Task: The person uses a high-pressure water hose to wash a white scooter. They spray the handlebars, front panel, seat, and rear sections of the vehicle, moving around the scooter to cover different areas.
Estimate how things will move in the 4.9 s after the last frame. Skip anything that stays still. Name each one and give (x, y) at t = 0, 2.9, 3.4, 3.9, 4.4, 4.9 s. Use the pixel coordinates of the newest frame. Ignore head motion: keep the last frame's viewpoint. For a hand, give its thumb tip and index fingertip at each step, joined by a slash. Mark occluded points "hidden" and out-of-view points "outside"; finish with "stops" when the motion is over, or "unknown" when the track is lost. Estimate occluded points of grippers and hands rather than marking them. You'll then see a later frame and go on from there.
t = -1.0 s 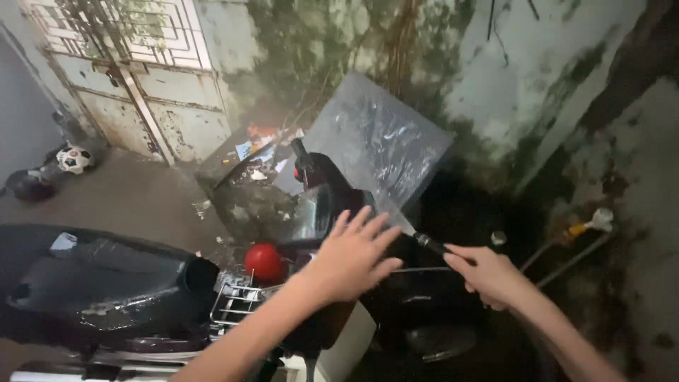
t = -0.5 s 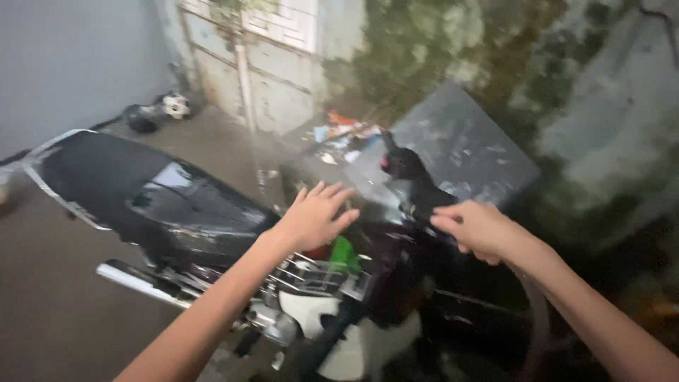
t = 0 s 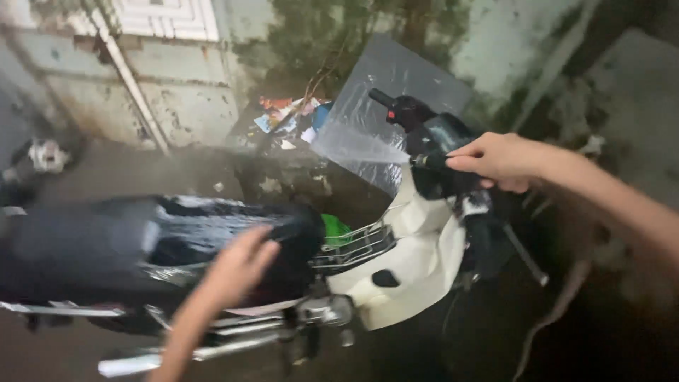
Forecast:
water hose with black spray nozzle: (437, 162) hidden hidden outside (46, 152) (70, 170)
left hand: (274, 243)/(270, 230) outside outside outside/(21, 108) (66, 105)/(88, 115) (93, 77)/(114, 92)

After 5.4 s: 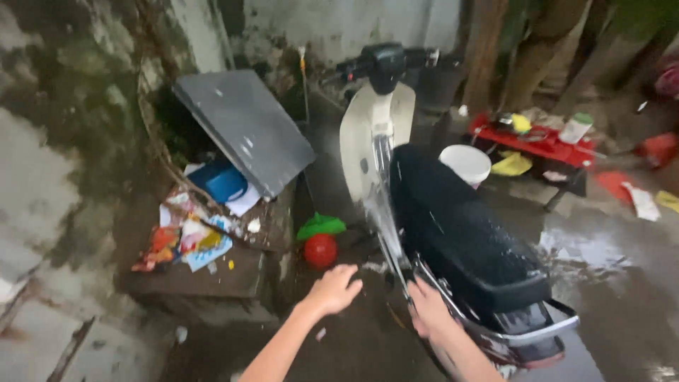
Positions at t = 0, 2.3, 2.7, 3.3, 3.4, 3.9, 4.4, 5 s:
water hose with black spray nozzle: (410, 279) (395, 236) (401, 221) (406, 227) (408, 230) (434, 241) (457, 244) (487, 259)
left hand: (360, 281)/(356, 267) (357, 217)/(350, 214) (373, 221)/(368, 217) (377, 223)/(373, 220) (377, 227)/(373, 222) (398, 248)/(394, 239) (439, 270)/(428, 259) (572, 328)/(559, 333)
right hand: (409, 284)/(408, 275) (396, 241)/(398, 240) (405, 225)/(404, 222) (409, 231)/(412, 229) (412, 234)/(416, 233) (437, 241)/(440, 240) (460, 245)/(469, 262) (497, 261)/(491, 261)

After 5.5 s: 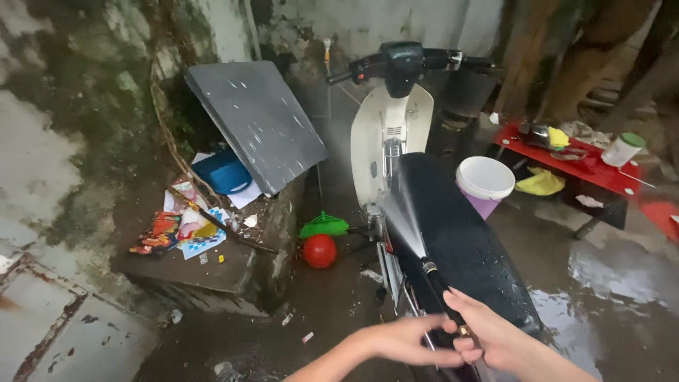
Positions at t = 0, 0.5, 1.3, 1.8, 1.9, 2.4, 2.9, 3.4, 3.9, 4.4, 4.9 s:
water hose with black spray nozzle: (439, 286) (436, 275) (454, 280) (526, 292) (541, 288) (571, 261) (539, 257) (577, 319) outside outside outside
left hand: (455, 359)/(452, 338) (445, 279)/(448, 297) (467, 279)/(469, 300) (552, 299)/(553, 322) (565, 300)/(567, 320) (593, 269)/(585, 288) (549, 254)/(550, 273) (588, 314)/(580, 329) outside outside outside
right hand: (447, 294)/(450, 288) (446, 285)/(429, 291) (462, 292)/(452, 310) (548, 307)/(553, 335) (565, 307)/(552, 329) (591, 276)/(568, 293) (555, 265)/(548, 286) (603, 353)/(601, 368) outside outside outside

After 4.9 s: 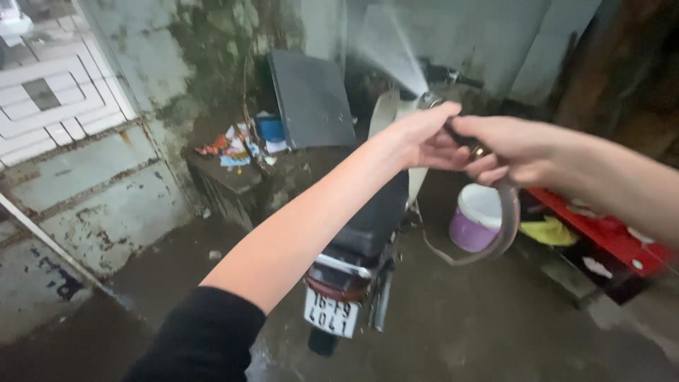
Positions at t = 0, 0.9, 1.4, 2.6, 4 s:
water hose with black spray nozzle: (440, 111) (326, 76) (325, 118) (350, 111) (356, 113)
left hand: (459, 107)/(458, 129) (341, 78)/(337, 91) (336, 117)/(331, 126) (354, 114)/(350, 120) (349, 95)/(346, 106)
right hand: (448, 126)/(453, 146) (320, 84)/(319, 83) (317, 120)/(314, 119) (344, 111)/(342, 111) (355, 117)/(357, 116)

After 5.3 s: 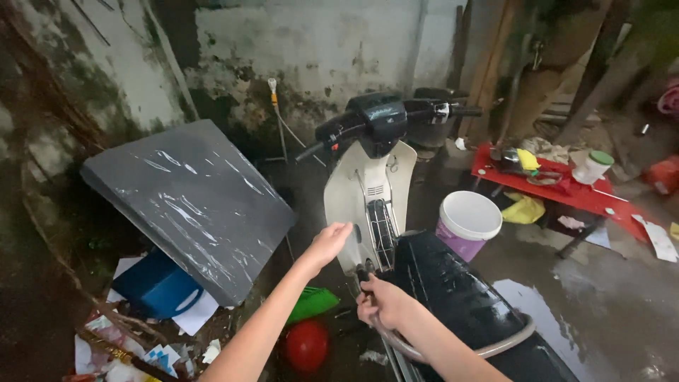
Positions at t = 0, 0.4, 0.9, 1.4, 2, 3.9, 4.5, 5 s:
water hose with black spray nozzle: (365, 280) (370, 322) (380, 339) (379, 368) (372, 360) outside outside outside
left hand: (351, 222)/(348, 228) (333, 251)/(335, 255) (335, 269)/(341, 274) (330, 281)/(337, 287) (317, 289)/(324, 296) (274, 338)/(284, 335) (262, 338)/(271, 338) (273, 341)/(284, 339)
right hand: (362, 283)/(365, 290) (369, 327)/(367, 326) (378, 350)/(386, 338) (372, 381)/(387, 374) (367, 368)/(378, 361) outside outside outside

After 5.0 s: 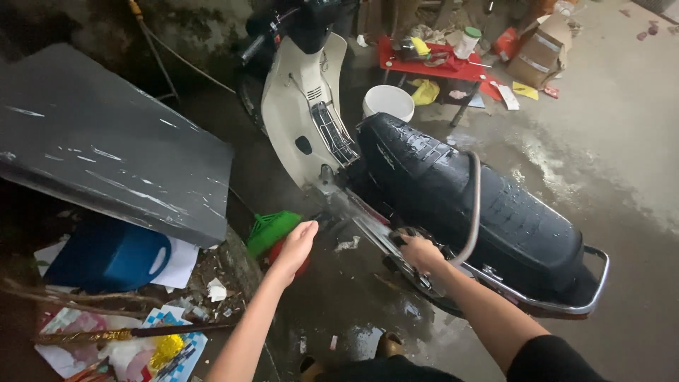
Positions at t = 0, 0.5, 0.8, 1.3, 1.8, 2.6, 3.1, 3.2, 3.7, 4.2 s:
water hose with black spray nozzle: (401, 241) (411, 242) (397, 234) (398, 235) (408, 242) (450, 261) (470, 273) (473, 275) (471, 277) (465, 263)
left hand: (316, 222)/(316, 224) (319, 218)/(319, 220) (312, 222)/(312, 224) (311, 225)/(310, 228) (308, 231)/(309, 234) (341, 240)/(340, 243) (382, 243)/(378, 245) (386, 245)/(381, 246) (373, 251)/(370, 252) (383, 255)/(378, 255)
right hand: (404, 245)/(408, 237) (417, 260)/(413, 249) (401, 243)/(400, 230) (403, 247)/(401, 232) (413, 253)/(411, 239) (452, 272)/(457, 277) (481, 283)/(483, 289) (485, 285)/(487, 291) (483, 283)/(488, 291) (480, 275)/(481, 280)

